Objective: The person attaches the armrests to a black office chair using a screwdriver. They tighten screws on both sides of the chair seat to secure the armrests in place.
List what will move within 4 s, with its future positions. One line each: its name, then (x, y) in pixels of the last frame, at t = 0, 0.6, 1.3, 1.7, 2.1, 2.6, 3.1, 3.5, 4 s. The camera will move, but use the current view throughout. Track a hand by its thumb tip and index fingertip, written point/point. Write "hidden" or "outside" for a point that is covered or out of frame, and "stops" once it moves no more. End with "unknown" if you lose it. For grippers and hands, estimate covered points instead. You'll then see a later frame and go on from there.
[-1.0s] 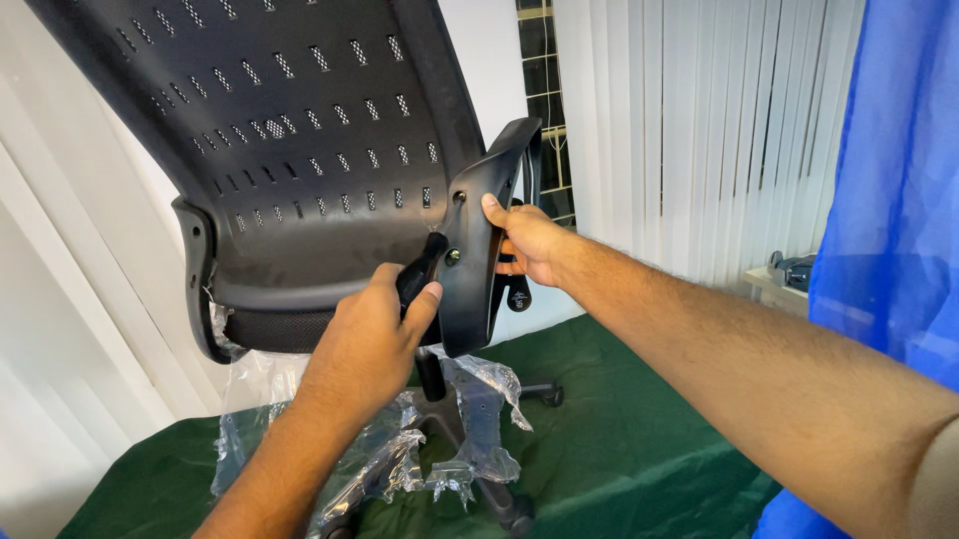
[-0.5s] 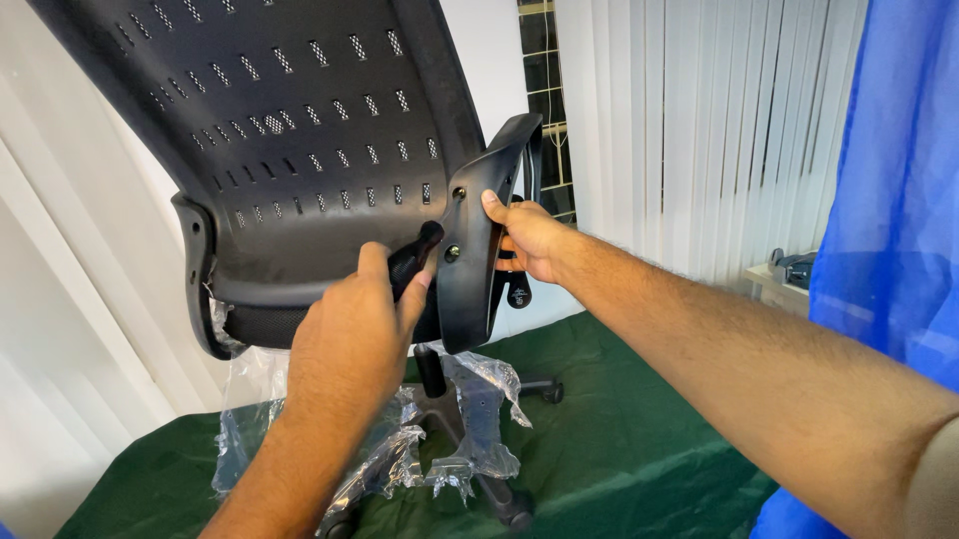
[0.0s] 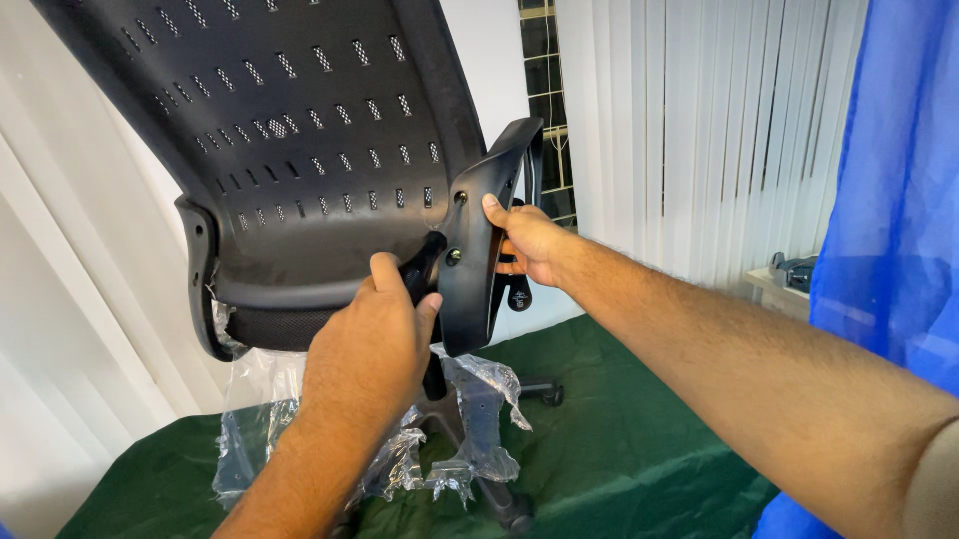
left hand: (441, 297)/(393, 291) (456, 298)/(401, 265) (449, 298)/(396, 291) (419, 278)/(389, 295) (434, 298)/(390, 296) (444, 290)/(401, 287) (447, 275)/(400, 281) (440, 264)/(400, 277) (445, 295)/(402, 301)

